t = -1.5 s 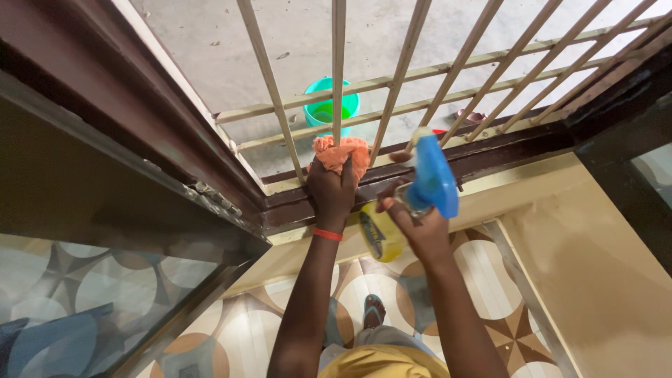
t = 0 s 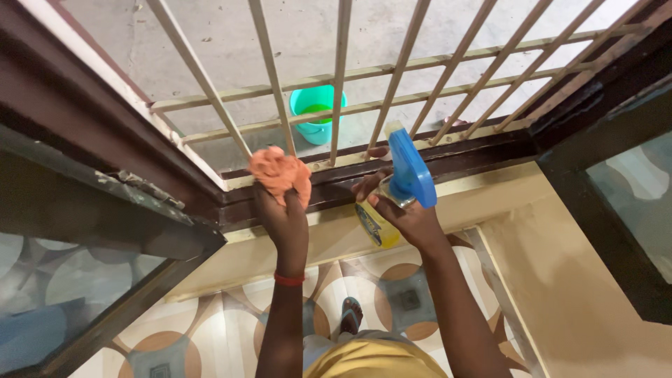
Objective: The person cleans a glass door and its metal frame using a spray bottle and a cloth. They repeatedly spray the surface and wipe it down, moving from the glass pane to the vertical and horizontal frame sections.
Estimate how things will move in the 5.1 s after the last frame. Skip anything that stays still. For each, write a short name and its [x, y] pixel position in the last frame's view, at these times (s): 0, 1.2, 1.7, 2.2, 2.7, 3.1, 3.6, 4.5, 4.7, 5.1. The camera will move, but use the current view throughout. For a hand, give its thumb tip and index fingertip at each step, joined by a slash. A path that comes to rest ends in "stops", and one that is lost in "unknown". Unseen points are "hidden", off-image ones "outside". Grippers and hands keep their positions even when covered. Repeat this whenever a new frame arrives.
orange cloth: [280, 174] [295, 154] [292, 157] [298, 157] [332, 142] [342, 150] [340, 129] [336, 137] [336, 152] [338, 163]
left hand: [286, 184]/[282, 164] [304, 151]/[285, 137] [302, 163]/[285, 147] [310, 166]/[282, 149] [350, 151]/[345, 134] [346, 154]/[334, 142] [346, 135]/[343, 124] [342, 141]/[337, 130] [340, 155]/[328, 144] [346, 179]/[325, 162]
right hand: [369, 198]/[376, 163] [362, 194]/[368, 159] [362, 192]/[368, 180] [365, 192]/[371, 175] [368, 193]/[374, 183] [368, 195]/[376, 187] [369, 194]/[376, 189] [368, 197]/[373, 190] [368, 196]/[374, 190] [369, 194]/[374, 183]

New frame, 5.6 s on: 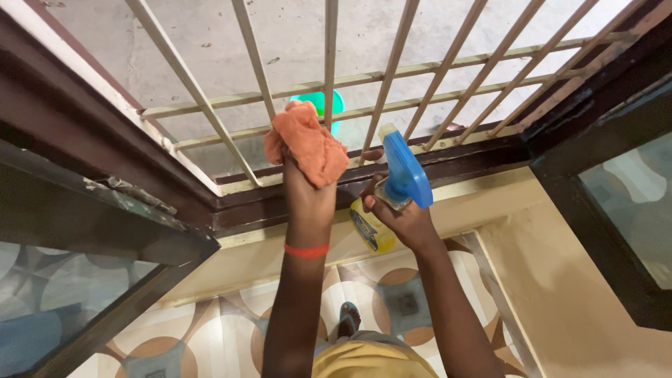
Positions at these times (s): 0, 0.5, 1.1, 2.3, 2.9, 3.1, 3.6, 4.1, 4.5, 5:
orange cloth: [308, 144] [314, 144] [334, 134] [310, 169] [314, 161] [316, 169] [311, 169] [267, 166] [271, 162] [281, 165]
left hand: [292, 120]/[310, 124] [311, 133]/[311, 125] [346, 146]/[315, 105] [282, 140]/[309, 147] [291, 130]/[308, 127] [288, 134]/[314, 120] [308, 162]/[315, 159] [249, 135]/[266, 149] [270, 150]/[274, 142] [249, 140]/[270, 130]
right hand: [365, 199]/[371, 186] [371, 201]/[374, 182] [370, 203]/[376, 192] [372, 201]/[375, 185] [371, 201]/[375, 196] [369, 200]/[374, 196] [367, 202]/[376, 161] stops

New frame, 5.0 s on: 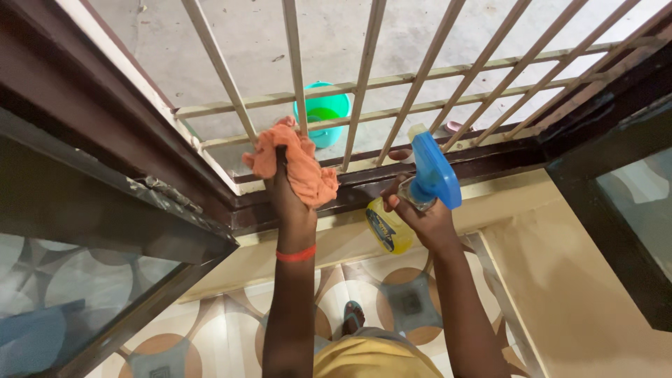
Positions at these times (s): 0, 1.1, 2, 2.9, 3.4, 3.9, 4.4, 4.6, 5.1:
orange cloth: [294, 164] [246, 174] [302, 174] [392, 140] [387, 141] [385, 174] [386, 164] [397, 167] [412, 148]
yellow spray bottle with blue trigger head: [412, 194] [411, 196] [411, 201] [422, 209] [479, 213] [497, 204] [488, 197] stops
left hand: [263, 138]/[283, 129] [205, 153]/[230, 144] [305, 155]/[283, 138] [388, 137]/[382, 112] [386, 133]/[379, 116] [397, 167]/[380, 149] [386, 164]/[383, 151] [374, 165]/[377, 149] [390, 133]/[401, 123]
right hand: [387, 196]/[396, 157] [390, 199]/[398, 164] [388, 204]/[396, 166] [397, 214]/[400, 213] [455, 208]/[466, 182] [475, 196]/[487, 185] [464, 192]/[472, 182] [464, 189]/[473, 177] [466, 189]/[485, 154]

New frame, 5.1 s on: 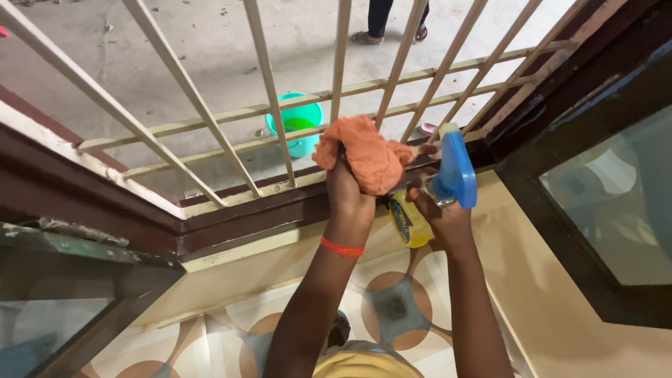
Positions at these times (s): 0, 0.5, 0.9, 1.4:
orange cloth: [362, 153] [328, 179] [319, 217] [273, 254]
yellow spray bottle with blue trigger head: [434, 193] [431, 204] [369, 239] [297, 268]
left hand: [338, 140]/[349, 129] [306, 165]/[320, 154] [302, 209]/[316, 196] [256, 252]/[267, 236]
right hand: [412, 191]/[428, 155] [410, 202]/[425, 166] [346, 237]/[358, 197] [280, 270]/[279, 232]

